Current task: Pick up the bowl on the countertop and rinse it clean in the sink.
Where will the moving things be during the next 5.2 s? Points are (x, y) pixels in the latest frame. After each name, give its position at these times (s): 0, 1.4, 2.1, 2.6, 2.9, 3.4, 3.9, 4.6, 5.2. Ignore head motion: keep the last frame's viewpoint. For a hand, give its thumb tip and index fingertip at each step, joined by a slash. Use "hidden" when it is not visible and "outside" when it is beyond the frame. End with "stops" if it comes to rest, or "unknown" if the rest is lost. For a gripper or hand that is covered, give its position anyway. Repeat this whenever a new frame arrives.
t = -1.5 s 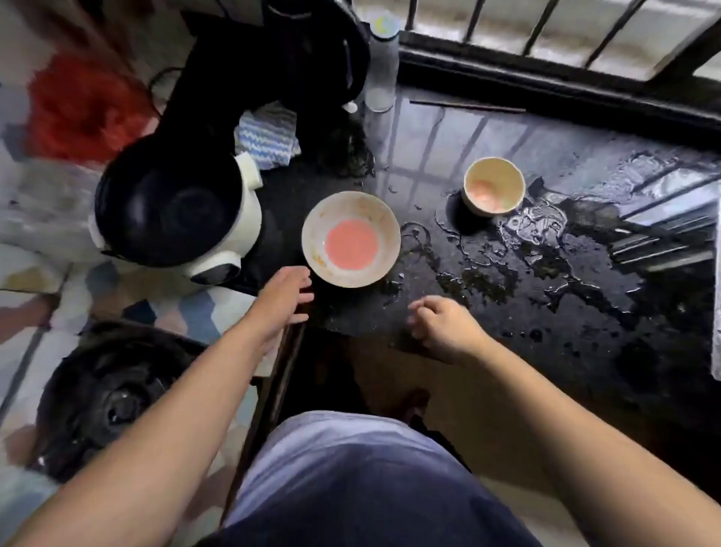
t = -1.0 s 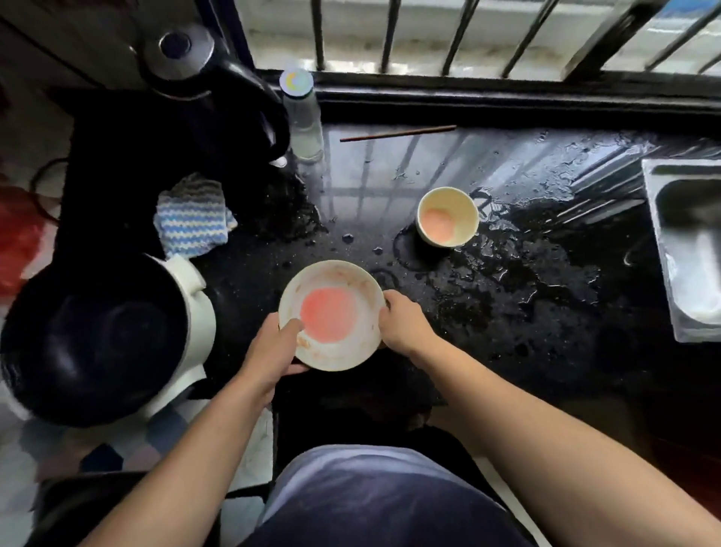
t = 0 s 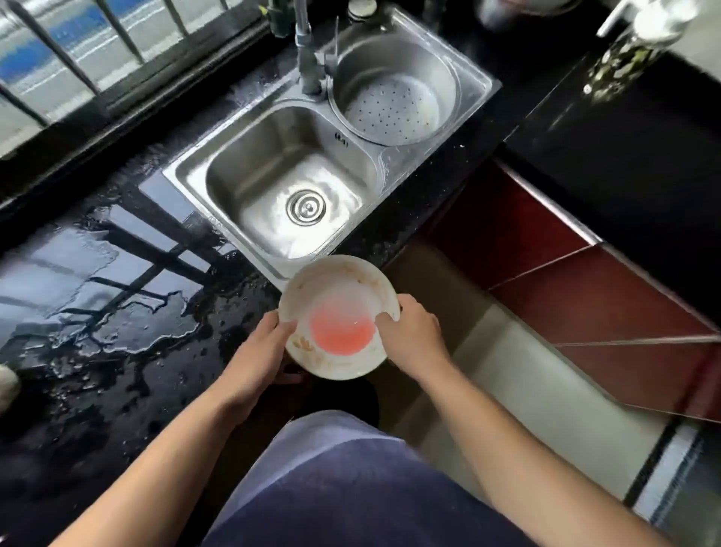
white floral bowl: (339, 317) (355, 104) (325, 108) (308, 117) (295, 116) (296, 128) (303, 141) stops
metal faucet lever: (335, 47) (333, 31) (337, 47) (337, 54) stops
left hand: (293, 318)/(302, 313) (340, 143)/(328, 133) (317, 144)/(301, 139) (306, 151)/(287, 151) (306, 154)/(283, 152) (310, 158)/(280, 167) (318, 172)/(288, 178) (327, 170)/(295, 180) (327, 172)/(300, 174)
right hand: (384, 314)/(383, 307) (345, 56)/(341, 51) (349, 72)/(341, 54) (346, 82)/(329, 91) (315, 143)/(308, 157) (317, 139)/(340, 147) (315, 136)/(329, 144) (330, 155)/(342, 163) (319, 168)/(322, 175)

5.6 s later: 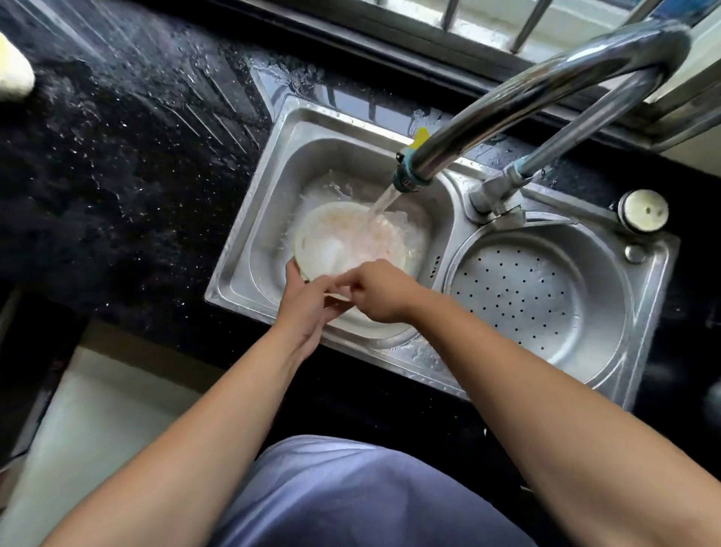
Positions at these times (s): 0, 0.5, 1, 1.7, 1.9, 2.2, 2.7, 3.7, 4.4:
white floral bowl: (350, 246) (348, 250) (345, 224) (355, 235) (339, 230) (341, 242) (352, 279) (458, 311) (531, 299)
left hand: (336, 290)/(322, 254) (338, 291)/(322, 256) (342, 262)/(323, 236) (342, 274)/(345, 261) (337, 268)/(344, 260) (318, 256)/(323, 207) (320, 262)/(353, 236) (380, 314)/(382, 317) (463, 341)/(465, 305)
right hand: (348, 288)/(335, 289) (365, 276)/(366, 274) (339, 271)/(330, 269) (476, 282)/(445, 262) (456, 289)/(432, 272) (472, 293)/(456, 269) (530, 208)/(530, 201) (492, 296)/(468, 288) (523, 328)/(522, 316)

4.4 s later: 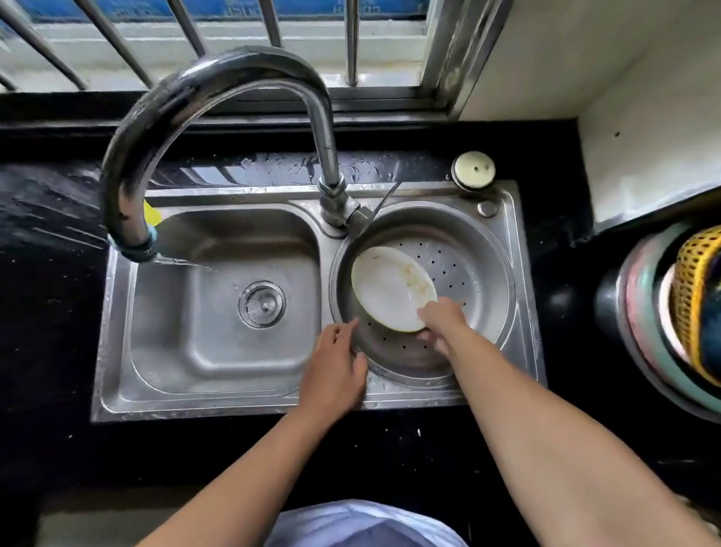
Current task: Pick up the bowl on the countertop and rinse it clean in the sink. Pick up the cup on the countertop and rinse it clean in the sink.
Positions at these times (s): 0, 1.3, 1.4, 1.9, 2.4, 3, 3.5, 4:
white floral bowl: (393, 289) (370, 295) (370, 296) (371, 294) stops
left hand: (360, 352)/(353, 317) (356, 340)/(362, 327) (352, 342)/(363, 324) (345, 347)/(354, 320) (256, 421)/(264, 395) outside outside outside
right hand: (422, 313)/(420, 302) (377, 327)/(374, 333) (380, 326)/(375, 331) (391, 323)/(387, 326) (400, 317)/(413, 330) outside outside/(90, 538) outside

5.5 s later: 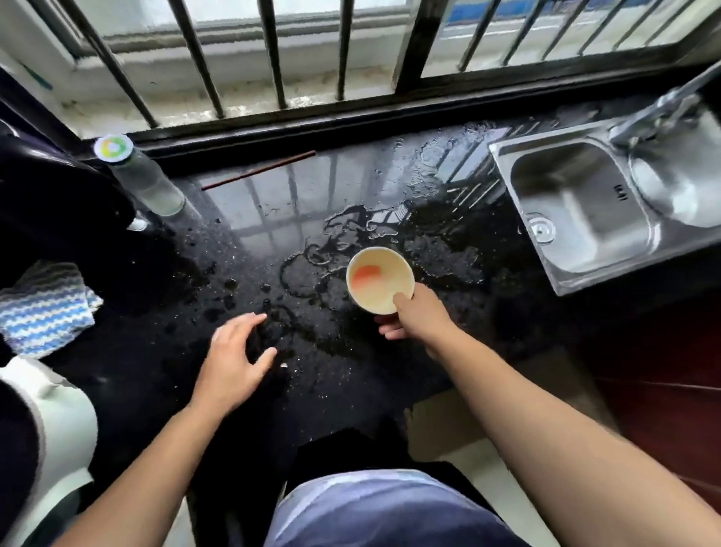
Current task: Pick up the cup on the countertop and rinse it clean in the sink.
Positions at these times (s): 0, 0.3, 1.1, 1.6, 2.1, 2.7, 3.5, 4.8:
cream yellow cup: (380, 281) (462, 340) (705, 326) (700, 217) (646, 175) (628, 172) (635, 176) (631, 193)
metal faucet lever: (670, 122) (670, 122) (670, 122) (670, 122) (666, 126) (698, 116) outside outside
left hand: (273, 353)/(264, 320) (349, 409)/(367, 401) outside/(701, 320) (714, 201)/(698, 206) (665, 171)/(647, 178) (640, 169)/(629, 173) (647, 172)/(635, 187) (623, 185)/(623, 197)
right hand: (403, 302)/(391, 294) (488, 361)/(476, 352) outside outside (678, 137)/(662, 135) (692, 151)/(677, 133) (679, 184)/(659, 189) (679, 188)/(653, 173)

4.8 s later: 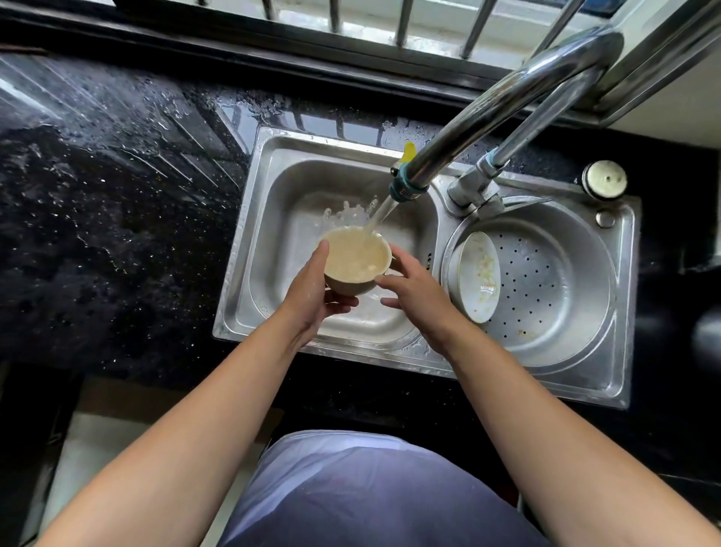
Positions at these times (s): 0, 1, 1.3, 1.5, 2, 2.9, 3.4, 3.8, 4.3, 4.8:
cream yellow cup: (356, 259) (361, 243) (365, 245) (370, 246) (353, 254) (384, 262) (497, 263) (523, 237) (514, 228) (518, 231)
left hand: (326, 242)/(346, 260) (342, 262)/(347, 246) (345, 263)/(352, 248) (350, 254)/(357, 260) (322, 218)/(356, 261) (383, 226)/(386, 216) (471, 269)/(490, 285) (454, 366)/(458, 329) (450, 370)/(459, 331) (461, 357)/(465, 335)
right hand: (378, 279)/(376, 244) (510, 209)/(511, 200) (504, 224)/(510, 207) (434, 255)/(433, 222) (369, 272)/(377, 279) (408, 269)/(389, 282) (549, 257)/(522, 251) (546, 236)/(539, 240) (537, 212)/(526, 220) (569, 339)/(553, 332)

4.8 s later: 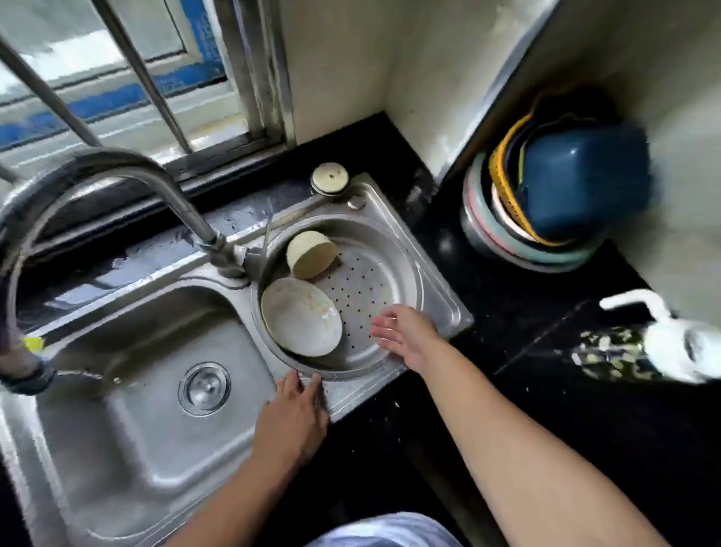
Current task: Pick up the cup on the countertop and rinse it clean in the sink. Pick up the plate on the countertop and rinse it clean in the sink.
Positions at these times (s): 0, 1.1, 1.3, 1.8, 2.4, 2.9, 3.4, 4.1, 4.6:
small white plate with bear print: hidden outside outside outside outside outside outside (168, 423) (149, 393)
metal faucet lever: (265, 239) (265, 239) (265, 239) (265, 239) (265, 239) (265, 239) (265, 239) (252, 253) (254, 258)
left hand: (323, 401)/(320, 375) outside outside outside outside outside outside (123, 483)/(115, 465) (108, 444)/(102, 431)
right hand: (387, 314)/(377, 316) outside outside outside outside outside outside (268, 287)/(249, 242) (268, 288)/(270, 257)

